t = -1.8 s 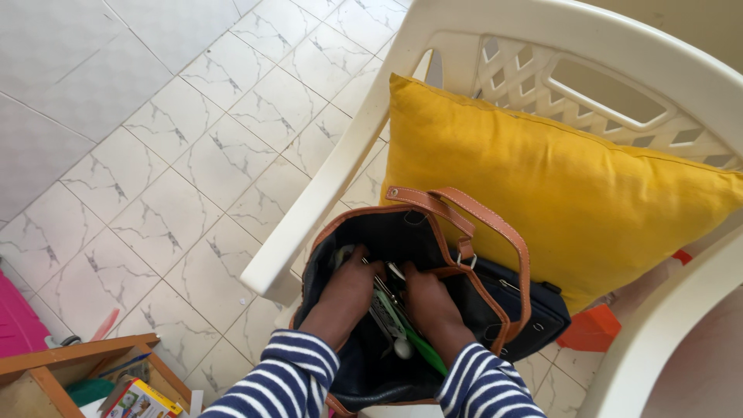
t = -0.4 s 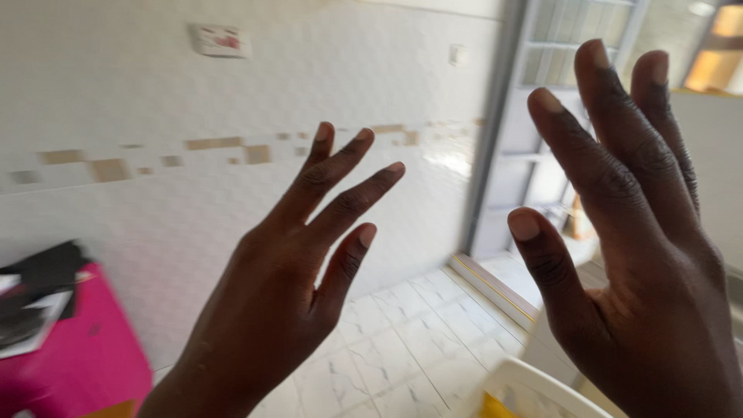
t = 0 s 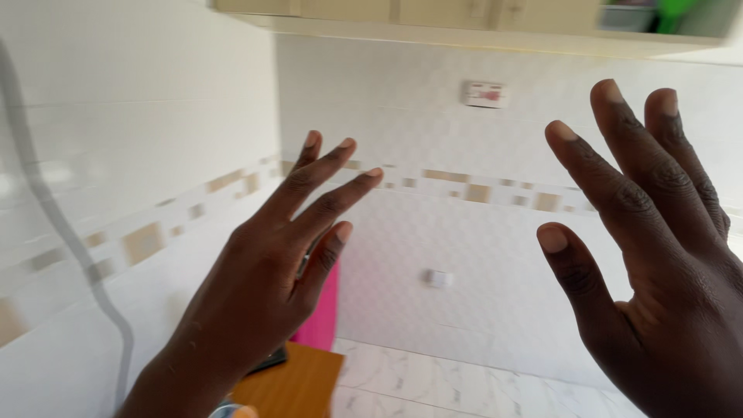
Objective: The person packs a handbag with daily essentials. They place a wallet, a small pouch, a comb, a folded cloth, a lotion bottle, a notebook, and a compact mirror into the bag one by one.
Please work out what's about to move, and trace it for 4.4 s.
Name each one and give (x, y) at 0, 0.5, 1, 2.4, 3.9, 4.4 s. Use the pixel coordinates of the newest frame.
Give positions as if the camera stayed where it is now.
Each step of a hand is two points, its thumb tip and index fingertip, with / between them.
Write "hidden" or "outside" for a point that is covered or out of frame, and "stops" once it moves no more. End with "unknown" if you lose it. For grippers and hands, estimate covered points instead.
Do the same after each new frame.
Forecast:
blue plaid heart-shaped compact mirror: hidden outside outside (168, 273) (198, 237) (202, 231)
left hand: (348, 231)/(378, 179) (14, 243)/(41, 186) (87, 341)/(105, 310) (150, 289)/(144, 241) (160, 259)/(203, 205) (178, 228)/(207, 202)
right hand: (540, 233)/(559, 138) (206, 202)/(203, 140) (177, 318)/(169, 309) (187, 258)/(185, 274) (227, 215)/(219, 218) (234, 207)/(224, 211)

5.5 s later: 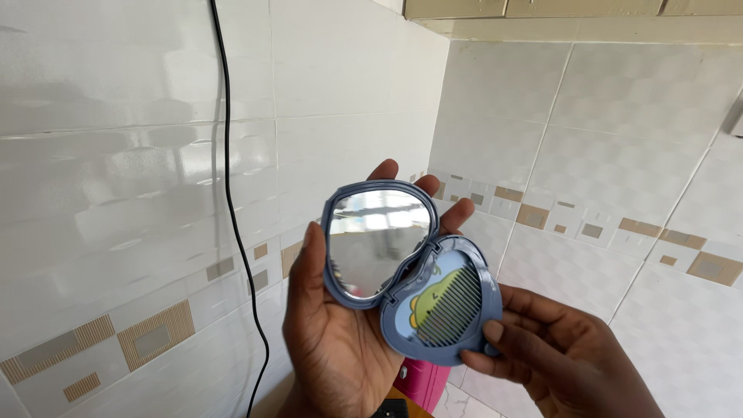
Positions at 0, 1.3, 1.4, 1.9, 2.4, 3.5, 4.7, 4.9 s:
blue plaid heart-shaped compact mirror: (410, 273) (443, 312) (440, 311) (425, 299) (425, 304) (425, 309) (442, 315) (467, 307)
left hand: (303, 227)/(391, 176) (472, 364)/(462, 265) (466, 362)/(455, 267) (456, 333)/(430, 259) (462, 340)/(448, 271) (469, 372)/(438, 264) (472, 379)/(459, 251) (503, 389)/(436, 225)
right hand: (499, 320)/(489, 304) (493, 313)/(485, 305) (484, 307)/(475, 302) (479, 287)/(477, 284) (473, 292)/(471, 286) (473, 322)/(478, 306) (476, 323)/(479, 294) (521, 331)/(506, 315)

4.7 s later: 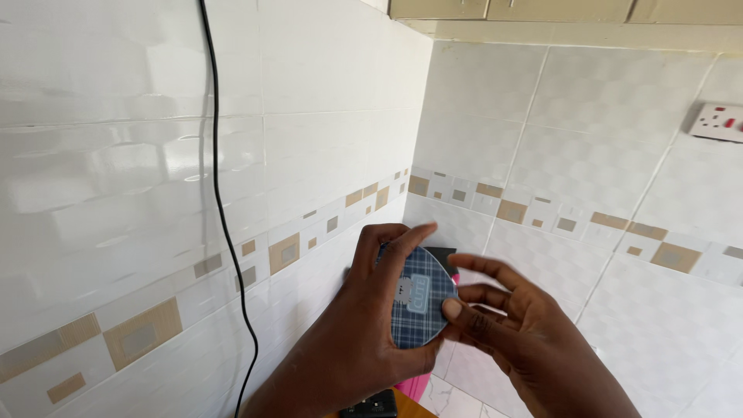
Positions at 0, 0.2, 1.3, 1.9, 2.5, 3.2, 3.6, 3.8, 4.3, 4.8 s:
blue plaid heart-shaped compact mirror: (416, 295) (440, 287) outside outside outside outside hidden hidden hidden hidden
left hand: (445, 354)/(430, 230) (473, 360)/(408, 204) outside outside outside outside outside outside outside (346, 304)/(367, 225)
right hand: (448, 301)/(452, 275) (491, 307)/(477, 294) outside outside outside outside outside outside outside (624, 316)/(668, 218)

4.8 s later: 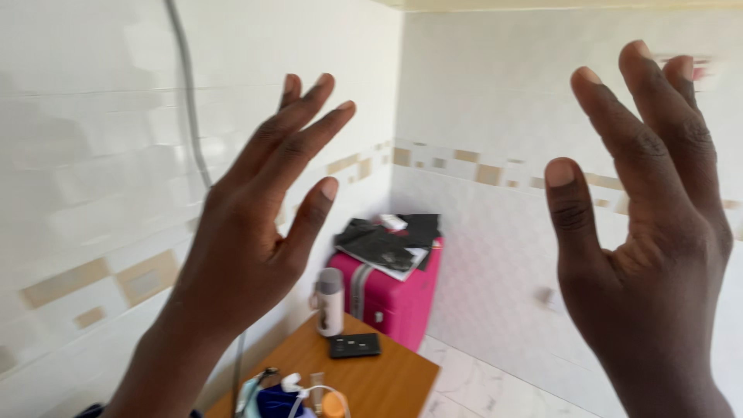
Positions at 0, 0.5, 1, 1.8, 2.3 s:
black smartphone: (354, 345) (354, 345) (354, 345) (340, 357) (346, 289)
left hand: (338, 181)/(354, 114) (275, 229)/(285, 192) (302, 312)/(307, 293) (308, 327)/(314, 313) (303, 236)/(300, 230)
right hand: (546, 168)/(581, 90) (359, 208)/(363, 177) (343, 325)/(345, 292) (337, 355)/(338, 332) (343, 255)/(325, 275)

